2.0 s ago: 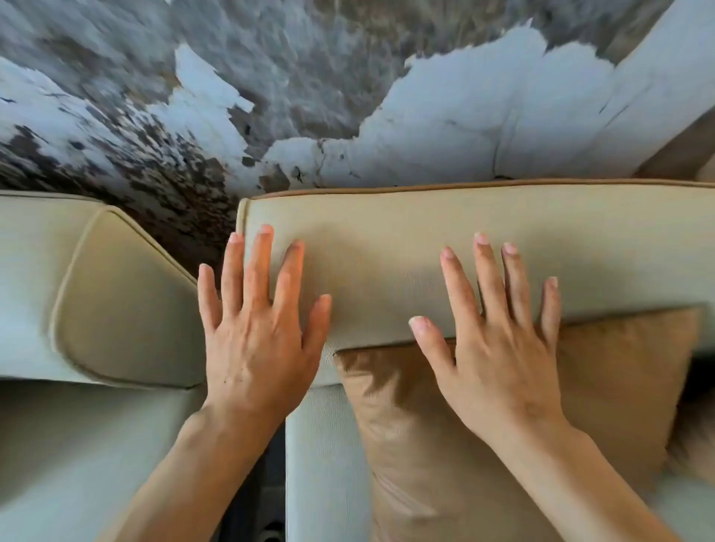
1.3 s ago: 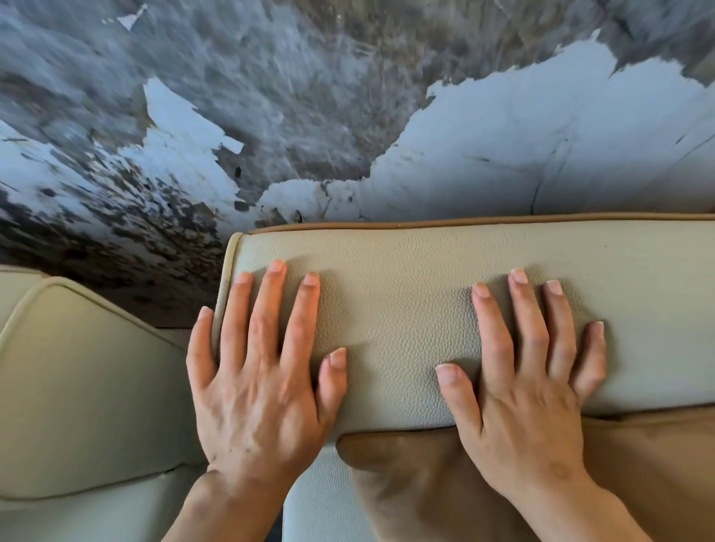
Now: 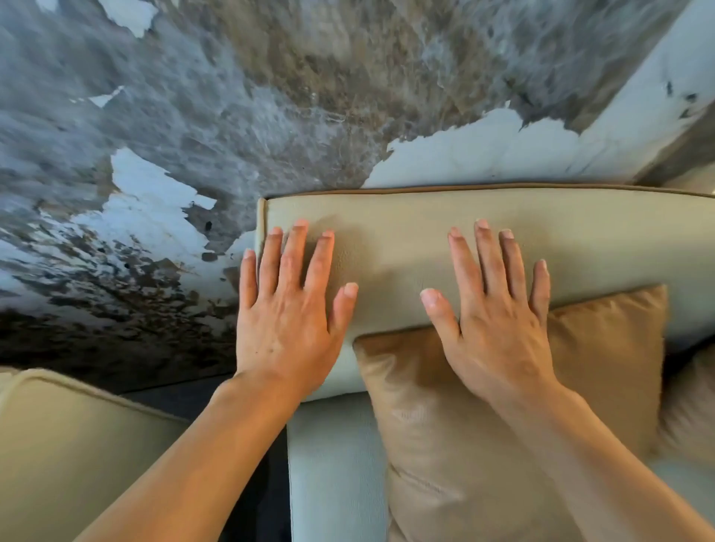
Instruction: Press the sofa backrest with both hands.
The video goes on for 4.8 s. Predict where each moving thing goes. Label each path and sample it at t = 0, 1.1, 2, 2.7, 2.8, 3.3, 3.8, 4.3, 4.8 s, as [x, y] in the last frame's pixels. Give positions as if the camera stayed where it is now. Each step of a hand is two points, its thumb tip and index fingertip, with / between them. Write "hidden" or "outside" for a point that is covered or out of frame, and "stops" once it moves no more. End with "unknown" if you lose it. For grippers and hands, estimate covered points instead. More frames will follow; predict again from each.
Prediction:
cream leather sofa section with rounded chaise end: [480, 346] [380, 383] stops
cream leather sofa section with curved armrest: [67, 458] [67, 458] outside outside outside outside outside outside outside

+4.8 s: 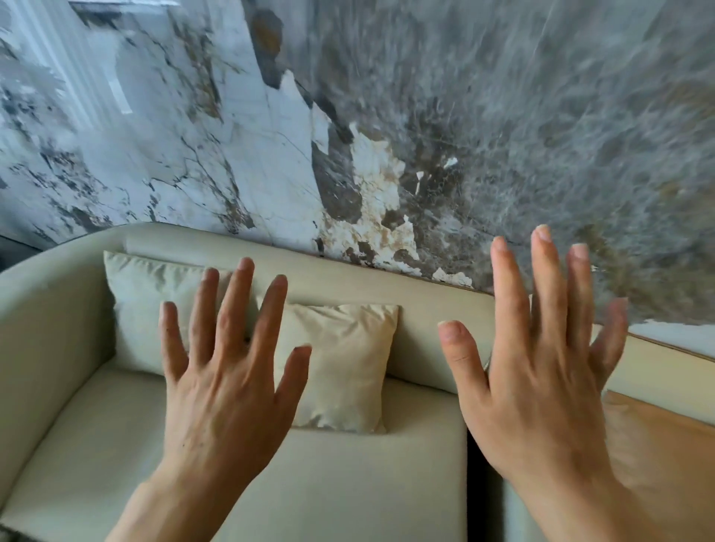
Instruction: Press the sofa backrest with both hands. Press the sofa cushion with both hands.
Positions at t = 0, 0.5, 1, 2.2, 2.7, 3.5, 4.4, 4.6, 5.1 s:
cream leather sofa section with curved armrest: [257, 419] [257, 419] [257, 419] [257, 419] [257, 419] [257, 419] [257, 419] [257, 419] [201, 323]
left hand: [298, 349]/[272, 281] [65, 476]/[10, 371] outside outside outside outside [81, 264]/[85, 246] [103, 257]/[107, 240] [121, 261]/[124, 243]
right hand: [454, 316]/[503, 244] [220, 395]/[311, 245] outside outside outside outside [100, 268]/[128, 252] [122, 266]/[147, 251] [148, 261]/[167, 247]

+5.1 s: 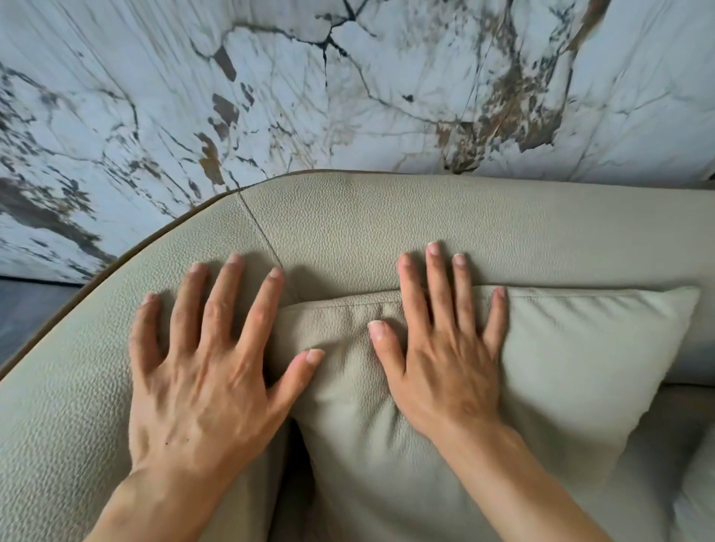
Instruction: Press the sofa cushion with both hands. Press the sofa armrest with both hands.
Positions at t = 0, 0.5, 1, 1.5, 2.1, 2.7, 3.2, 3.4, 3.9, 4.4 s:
cream leather sofa section with curved armrest: [380, 369] [394, 340] [390, 324] [414, 351] [524, 476] stops
left hand: [309, 347]/[265, 275] [307, 289]/[269, 227] [311, 262]/[277, 203] [301, 251]/[268, 192] unknown
right hand: [377, 319]/[411, 255] [369, 275]/[402, 218] [367, 250]/[402, 197] [372, 250]/[409, 191] unknown

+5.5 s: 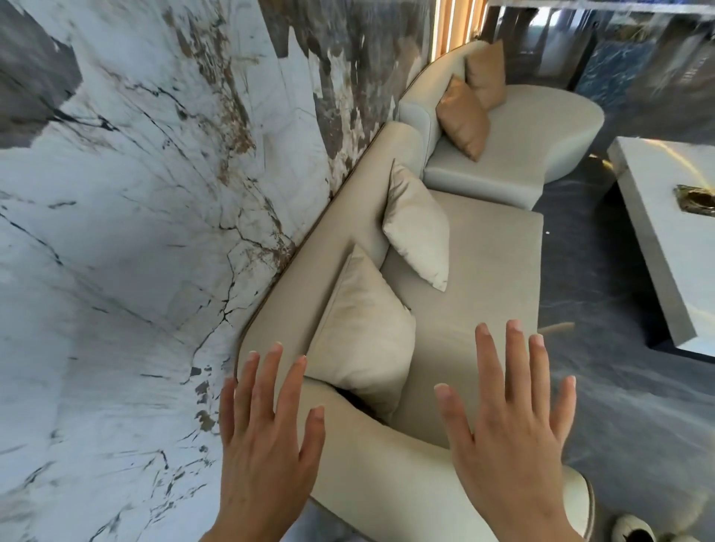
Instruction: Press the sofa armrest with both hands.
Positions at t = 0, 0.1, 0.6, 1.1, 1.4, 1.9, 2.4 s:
cream leather sofa section with curved armrest: [419, 330] [419, 330] [419, 330] [419, 330] [377, 434] [385, 416] [398, 369]
left hand: [313, 402]/[298, 359] [303, 410]/[291, 365] [255, 470]/[258, 416] [313, 485]/[311, 444] [337, 472]/[332, 436] [334, 459]/[338, 431] [354, 411]/[357, 387]
right hand: [446, 384]/[484, 331] [433, 402]/[476, 347] [349, 512]/[407, 465] [371, 503]/[407, 471] [376, 495]/[405, 471] [381, 487]/[406, 461] [397, 433]/[419, 412]

